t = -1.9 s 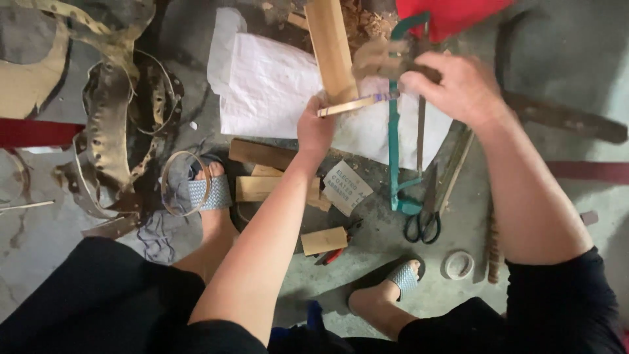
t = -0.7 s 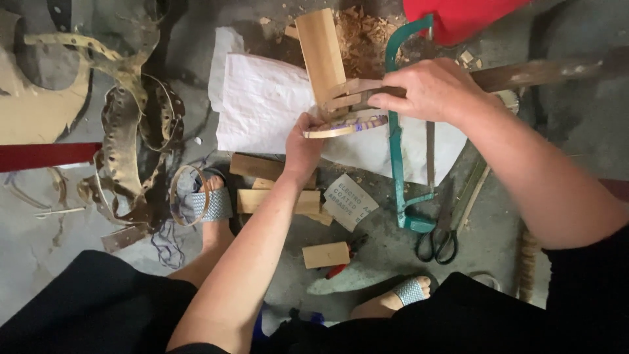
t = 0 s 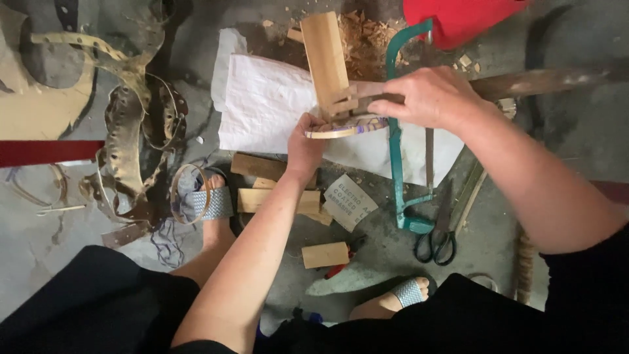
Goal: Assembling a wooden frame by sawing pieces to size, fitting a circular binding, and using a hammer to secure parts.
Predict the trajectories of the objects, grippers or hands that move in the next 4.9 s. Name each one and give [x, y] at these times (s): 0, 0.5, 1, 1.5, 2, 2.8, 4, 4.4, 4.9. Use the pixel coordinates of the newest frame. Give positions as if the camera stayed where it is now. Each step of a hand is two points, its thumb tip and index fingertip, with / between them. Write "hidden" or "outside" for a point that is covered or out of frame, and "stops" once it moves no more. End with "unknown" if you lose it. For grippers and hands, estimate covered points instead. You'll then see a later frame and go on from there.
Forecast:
claw hammer with wooden handle: [472, 88] [474, 90] [473, 104] [526, 135] [563, 238] [461, 286] outside stops
bamboo hoop wrapped with purple string: [346, 127] [345, 126] [346, 124] [353, 122] [362, 80] [360, 94] [435, 212] [426, 223] [455, 203]
narrow wooden slat: [325, 64] [324, 62] [326, 60] [337, 66] [354, 80] [347, 92] [415, 261] [418, 294] [422, 284]
left hand: [328, 128]/[324, 130] [327, 126]/[325, 127] [329, 126]/[326, 127] [326, 125]/[321, 117] [318, 112]/[317, 100] [337, 130]/[335, 118] [378, 288]/[385, 264] [375, 314]/[384, 285] [339, 307]/[346, 299]
right hand: [375, 101]/[385, 92] [375, 96]/[384, 91] [383, 96]/[394, 99] [454, 119]/[468, 121] [516, 221]/[521, 220] [461, 279]/[464, 276] [558, 310]/[568, 252] [446, 293]/[431, 276] [466, 284]/[456, 283]

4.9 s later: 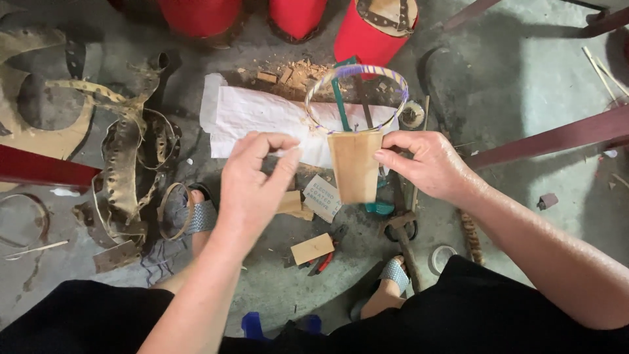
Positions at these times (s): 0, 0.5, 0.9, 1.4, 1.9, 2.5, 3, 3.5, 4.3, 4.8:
claw hammer with wooden handle: [407, 250] [407, 250] [407, 250] [407, 250] [407, 250] [417, 262] [418, 264] [550, 208] [481, 210] [433, 216]
bamboo hoop wrapped with purple string: [357, 98] [342, 127] [344, 128] [354, 130] [332, 177] [283, 137] [302, 122] [311, 127] [285, 118] [265, 134]
narrow wooden slat: [356, 167] [353, 192] [352, 193] [375, 146] [357, 124] [266, 106] [281, 94] [286, 98] [311, 105] [307, 149]
left hand: [294, 153]/[298, 148] [338, 171]/[332, 160] [329, 168]/[333, 160] [326, 172]/[342, 170] [327, 181]/[329, 180] [277, 145]/[272, 139] [292, 129]/[283, 126] [295, 135]/[288, 127] [283, 118]/[282, 112] [286, 120]/[286, 124]
right hand: [381, 156]/[376, 159] [372, 180]/[364, 181] [371, 179]/[365, 182] [388, 168]/[380, 162] [391, 159]/[393, 155] [401, 248]/[416, 237] [407, 251]/[418, 242] [515, 176]/[524, 180] [435, 174]/[434, 164] [399, 184]/[402, 180]

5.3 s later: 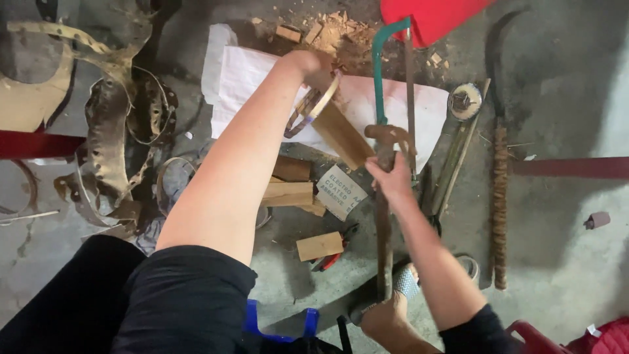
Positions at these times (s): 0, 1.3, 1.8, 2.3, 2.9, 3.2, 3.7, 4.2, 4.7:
claw hammer with wooden handle: [384, 202] [353, 216] [348, 221] [385, 220] [371, 168] [369, 165] [370, 166] [373, 173] [375, 169]
bamboo hoop wrapped with purple string: [313, 103] [325, 89] [320, 98] [326, 98] [328, 93] [326, 94] [326, 93] [334, 105] [341, 95]
narrow wooden slat: [339, 131] [339, 140] [340, 147] [335, 150] [335, 158] [335, 159] [335, 158] [328, 153] [331, 154]
left hand: [329, 88]/[321, 83] [330, 83]/[335, 67] [315, 123]/[309, 115] [315, 113]/[306, 116] [308, 110]/[301, 123] [309, 111]/[301, 124] [303, 110]/[300, 122] [313, 110]/[315, 104] [320, 104]/[318, 103]
right hand: [368, 167]/[378, 157] [367, 179]/[376, 173] [365, 185]/[379, 181] [370, 171]/[374, 174] [329, 140]/[341, 120] [332, 136]/[344, 119] [332, 135]/[345, 120] [343, 140]/[351, 128] [347, 134]/[351, 124]

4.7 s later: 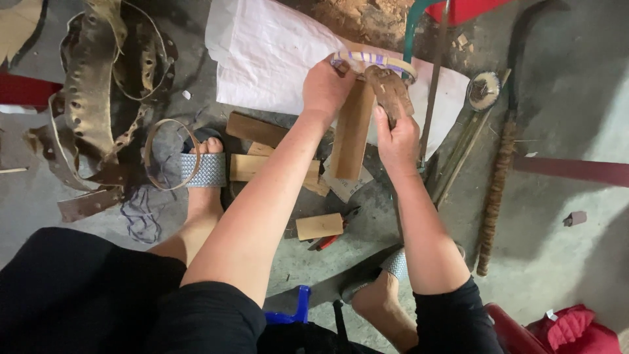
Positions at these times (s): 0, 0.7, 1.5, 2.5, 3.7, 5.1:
claw hammer with wooden handle: [400, 152] [400, 154] [403, 146] [407, 132] [400, 177] [363, 205]
bamboo hoop wrapped with purple string: [374, 67] [377, 86] [380, 57] [376, 56] [371, 58] [368, 77]
narrow wooden slat: [352, 130] [360, 128] [354, 129] [350, 126] [354, 130] [333, 111]
left hand: [349, 73]/[346, 72] [351, 142]/[334, 103] [352, 141]/[340, 98] [351, 137]/[340, 97] [348, 130]/[340, 107] [298, 83]/[299, 70]
right hand: [380, 111]/[384, 101] [378, 110]/[383, 97] [383, 108]/[391, 94] [383, 92]/[389, 95] [410, 136]/[411, 137] [374, 169]/[383, 171]

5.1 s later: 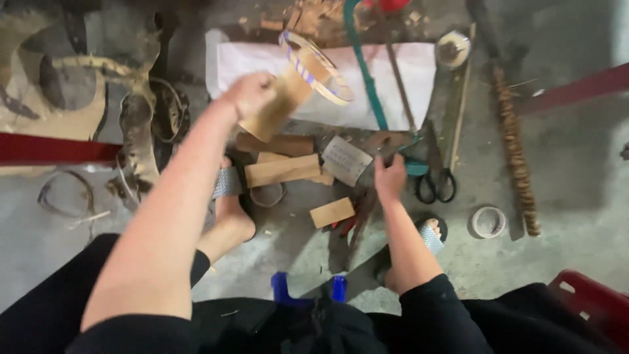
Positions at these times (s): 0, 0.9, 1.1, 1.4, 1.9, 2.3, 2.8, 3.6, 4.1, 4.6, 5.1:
claw hammer with wooden handle: [374, 192] [382, 195] [388, 185] [380, 200] [374, 205] stops
bamboo hoop wrapped with purple string: [316, 67] [304, 132] [308, 137] stops
narrow wooden slat: [282, 98] [288, 79] [284, 91] stops
light wooden slat with dark grain streak: hidden hidden hidden hidden outside outside outside outside [538, 123] [433, 53] [277, 75]
left hand: [275, 96]/[275, 87] [298, 82]/[313, 66] [289, 69]/[308, 45] [281, 45]/[295, 17] [281, 193]/[300, 165] [279, 181]/[297, 157] [282, 175]/[308, 142] [330, 160]/[328, 113] [388, 136]/[412, 59] [322, 117]/[344, 87] [241, 130]/[259, 102]
right hand: [378, 156]/[389, 156] [403, 157]/[419, 158] [409, 151]/[416, 156] [408, 124]/[412, 123] outside outside outside outside outside outside [416, 5]/outside

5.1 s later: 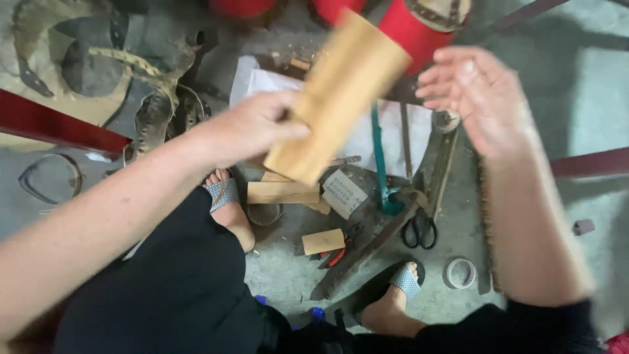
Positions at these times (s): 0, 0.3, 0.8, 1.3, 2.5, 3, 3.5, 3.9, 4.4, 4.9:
bamboo hoop wrapped with purple string: [339, 162] [339, 162] [322, 160] [357, 127] [337, 126] [331, 128] [327, 125] stops
narrow wooden slat: [325, 116] [325, 116] [323, 117] [349, 84] [333, 89] [331, 89] [328, 88] stops
light wooden slat with dark grain streak: [336, 98] [260, 106] [281, 122] [317, 120] [319, 113] stops
left hand: [295, 134]/[312, 117] [259, 130]/[261, 116] [276, 141]/[278, 129] [309, 135]/[305, 125] [310, 133]/[307, 110] [305, 137]/[302, 107] [309, 133]/[303, 107] [306, 135]/[307, 106] [313, 152]/[312, 148] [316, 154]/[311, 154]
right hand: [454, 73]/[436, 60] [362, 145]/[357, 148] [336, 164]/[336, 162] [363, 138]/[364, 133] [360, 138]/[359, 136] [359, 137]/[360, 134] [358, 135]/[360, 131] [359, 132]/[362, 129] [359, 132]/[362, 129] [357, 128]/[359, 124]

